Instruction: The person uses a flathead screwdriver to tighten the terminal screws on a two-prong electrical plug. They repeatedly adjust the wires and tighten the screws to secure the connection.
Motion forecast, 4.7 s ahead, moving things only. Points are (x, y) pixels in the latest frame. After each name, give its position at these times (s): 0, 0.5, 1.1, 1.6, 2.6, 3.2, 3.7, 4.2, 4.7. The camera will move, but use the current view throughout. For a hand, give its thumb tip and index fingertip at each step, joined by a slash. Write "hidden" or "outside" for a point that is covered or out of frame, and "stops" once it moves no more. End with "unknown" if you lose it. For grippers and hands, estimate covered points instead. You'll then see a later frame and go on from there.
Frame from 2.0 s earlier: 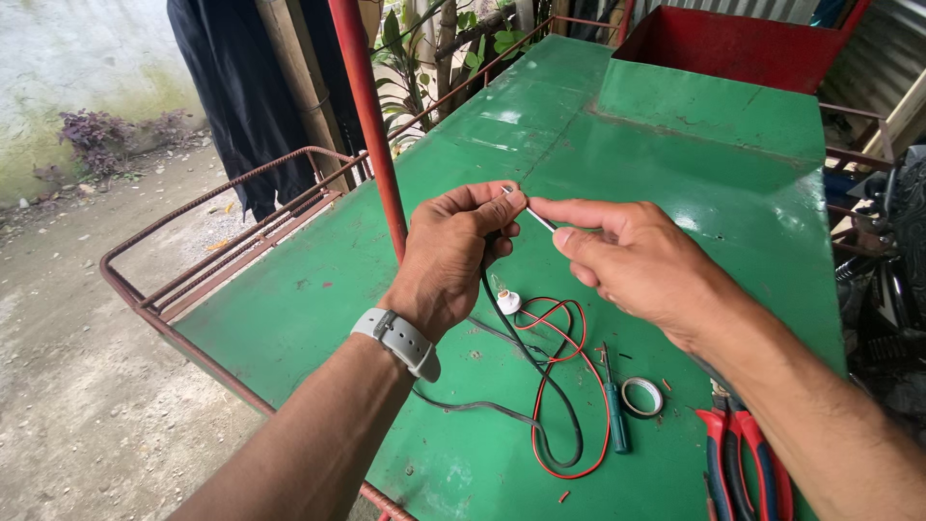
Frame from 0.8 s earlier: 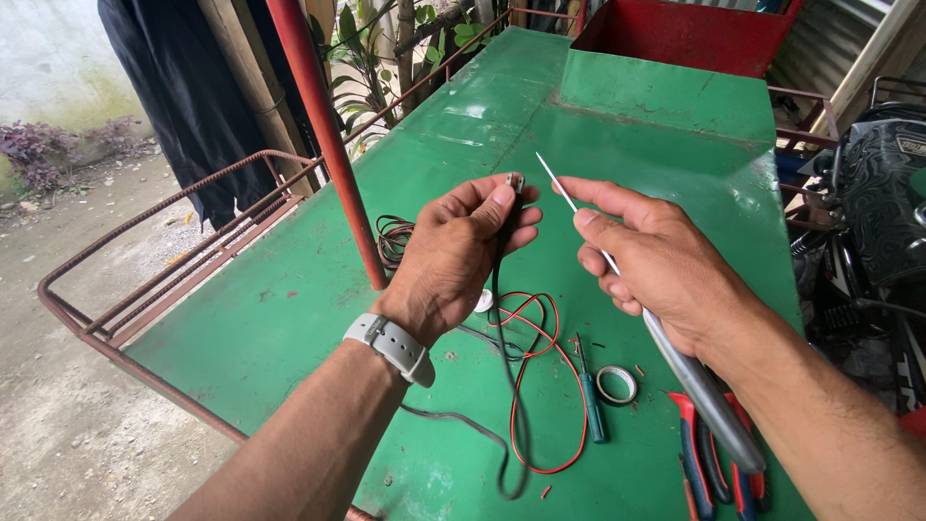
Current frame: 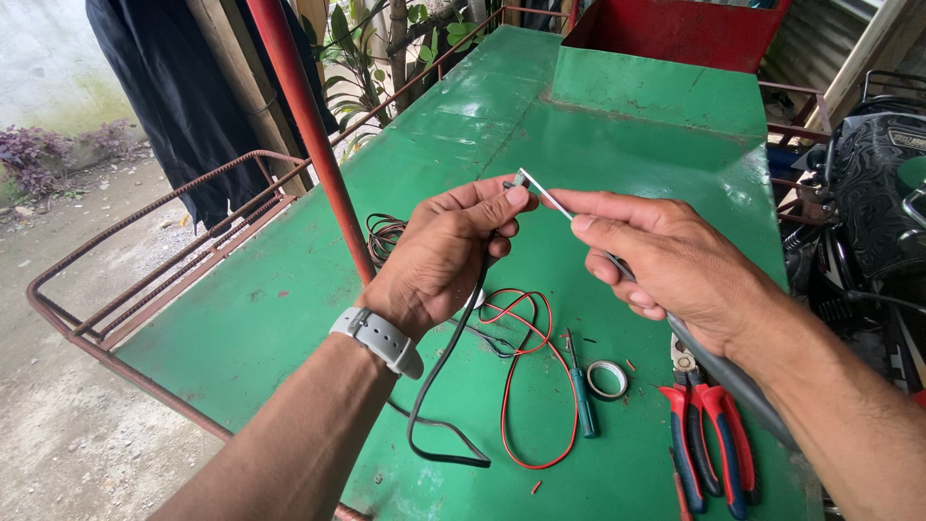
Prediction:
black two-prong plug with cord: (512, 188) (522, 181) (535, 182) (541, 184) (539, 186) (535, 186) (536, 179) (542, 176) (522, 223)
long tapered metal file with gray handle: (622, 269) (625, 270) (629, 269) (580, 218) (577, 213) stops
left hand: (516, 189)/(530, 183) (530, 196)/(532, 179) (550, 190)/(544, 184) (552, 184)/(553, 188) (548, 188)/(549, 191) (552, 189)/(548, 190) (550, 180)/(548, 183) (548, 181)/(550, 175) (542, 183)/(546, 178)
right hand: (579, 227)/(550, 200) (580, 231)/(557, 213) (589, 230)/(570, 209) (588, 229)/(569, 206) (579, 222)/(564, 189) (585, 227)/(572, 191) (574, 216)/(565, 180) (584, 217)/(569, 198) (584, 221)/(563, 195)

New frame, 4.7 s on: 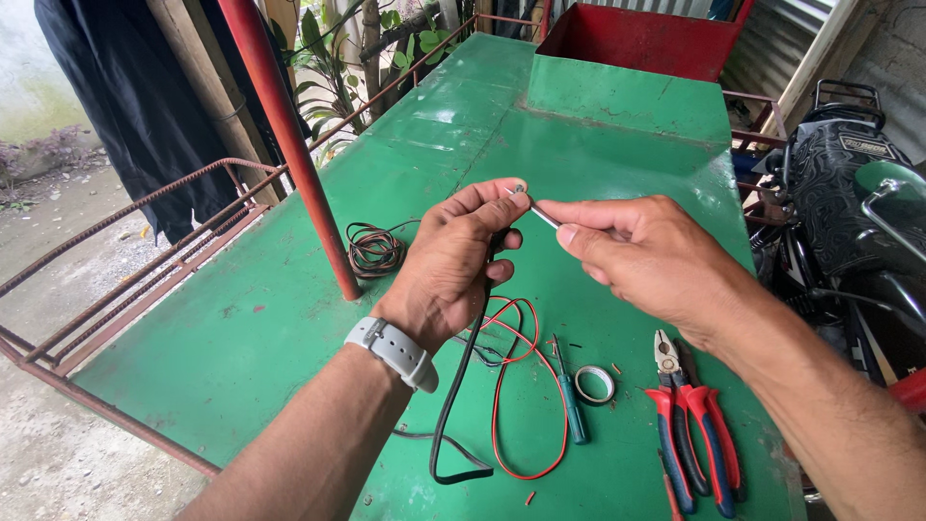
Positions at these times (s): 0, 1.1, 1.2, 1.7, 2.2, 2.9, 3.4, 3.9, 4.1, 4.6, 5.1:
black two-prong plug with cord: (499, 234) (495, 238) (495, 237) (494, 239) (497, 238) (497, 243) (518, 203) (519, 195) stops
long tapered metal file with gray handle: (553, 221) (553, 220) (553, 218) (553, 219) (553, 218) (553, 219) (637, 274) (619, 272) (626, 277) (560, 227) (557, 227)
right hand: (561, 233)/(540, 206) (559, 228)/(544, 202) (557, 226)/(542, 197) (561, 229)/(544, 200) (564, 228)/(546, 201) (562, 230)/(546, 209) (584, 219)/(558, 191) (572, 238)/(546, 215) (574, 239)/(552, 219) (562, 236)/(537, 205) (571, 241)/(545, 207)

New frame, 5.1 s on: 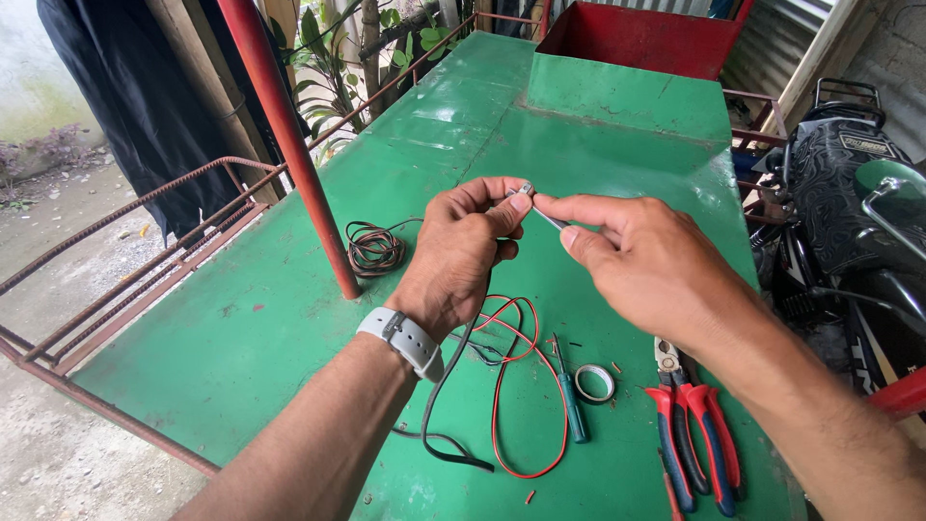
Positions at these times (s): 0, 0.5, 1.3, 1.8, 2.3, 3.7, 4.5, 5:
black two-prong plug with cord: (522, 191) (524, 191) (531, 193) (532, 189) (533, 188) (512, 233) stops

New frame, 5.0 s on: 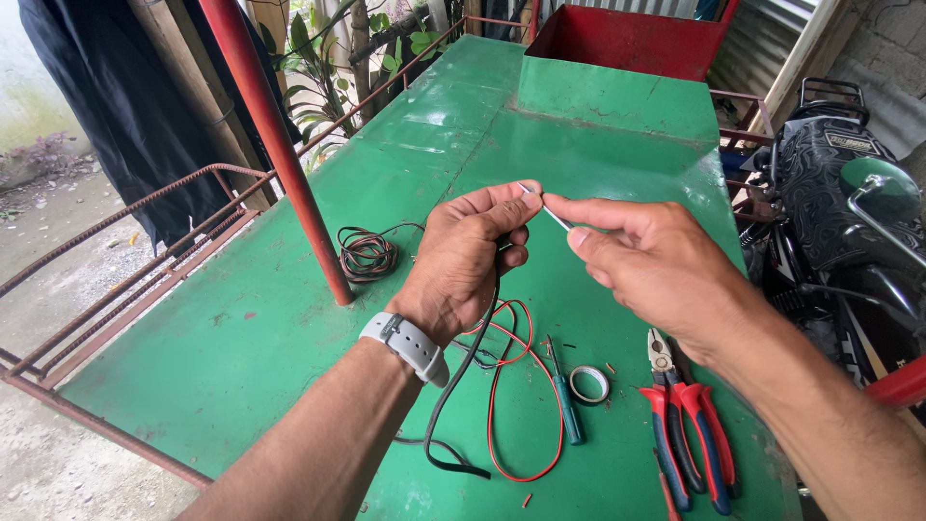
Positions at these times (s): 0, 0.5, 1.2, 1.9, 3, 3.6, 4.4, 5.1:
black two-prong plug with cord: (503, 239) (502, 240) (501, 239) (500, 241) (504, 236) (523, 188) stops

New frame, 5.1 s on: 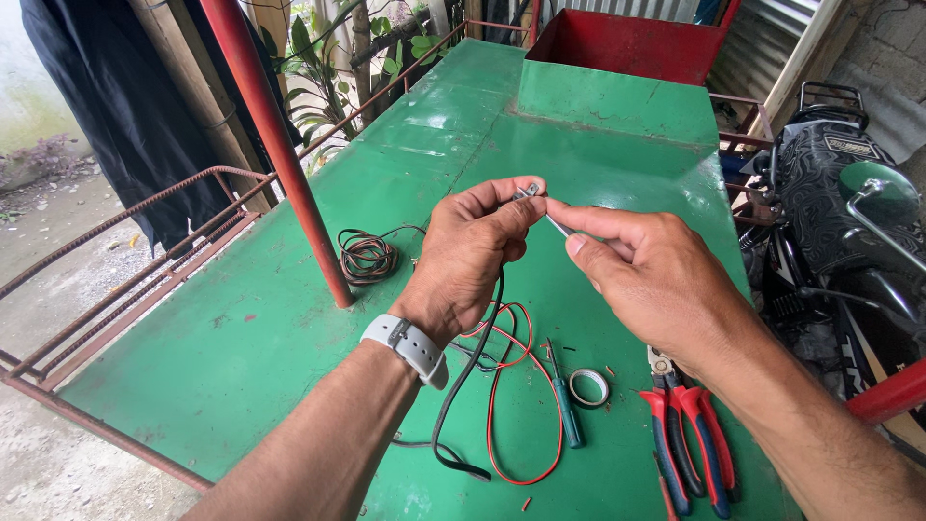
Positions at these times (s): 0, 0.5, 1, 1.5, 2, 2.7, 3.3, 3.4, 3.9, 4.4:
black two-prong plug with cord: (527, 192) (526, 192) (526, 192) (523, 191) (522, 192) (514, 196) (511, 224) (511, 220) (514, 218) (541, 215)
long tapered metal file with gray handle: (564, 230) (564, 229) (565, 228) (565, 228) (565, 225) (559, 229) (574, 231) (572, 230) (616, 244) (650, 279)
left hand: (539, 201)/(545, 189) (539, 199)/(545, 189) (540, 196)/(542, 190) (538, 196)/(538, 189) (539, 195)/(537, 189) (533, 200)/(528, 193) (530, 190)/(532, 205) (523, 179)/(529, 198) (522, 187)/(534, 192) (527, 203)/(548, 183)
right hand: (565, 244)/(547, 206) (568, 242)/(550, 206) (575, 244)/(553, 197) (568, 243)/(558, 204) (567, 240)/(557, 202) (561, 243)/(549, 204) (570, 244)/(568, 204) (568, 246)/(567, 221) (596, 223)/(585, 206) (586, 186)/(567, 208)

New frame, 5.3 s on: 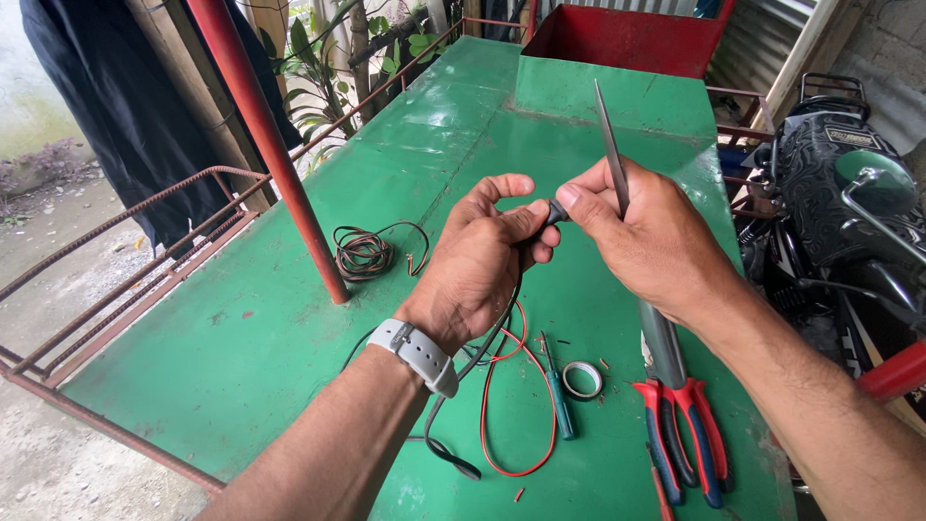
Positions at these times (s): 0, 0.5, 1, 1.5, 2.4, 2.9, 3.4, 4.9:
black two-prong plug with cord: (553, 213) (556, 214) (536, 194) (533, 186) (540, 178) (538, 172) stops
long tapered metal file with gray handle: (634, 253) (634, 247) (650, 265) (640, 260) (636, 261) (719, 384) hidden hidden
left hand: (538, 203)/(533, 185) (542, 205)/(541, 183) (519, 185)/(549, 171) (521, 187)/(541, 166) (577, 191)/(565, 162) (580, 181)/(567, 161) (579, 175)/(560, 166) (572, 182)/(550, 169)
right hand: (565, 192)/(568, 207) (569, 193)/(565, 206) (626, 158)/(589, 184) (593, 213)/(573, 204) (591, 212)/(579, 221) (585, 206)/(571, 209) (577, 204)/(570, 204) (574, 202)/(563, 208)

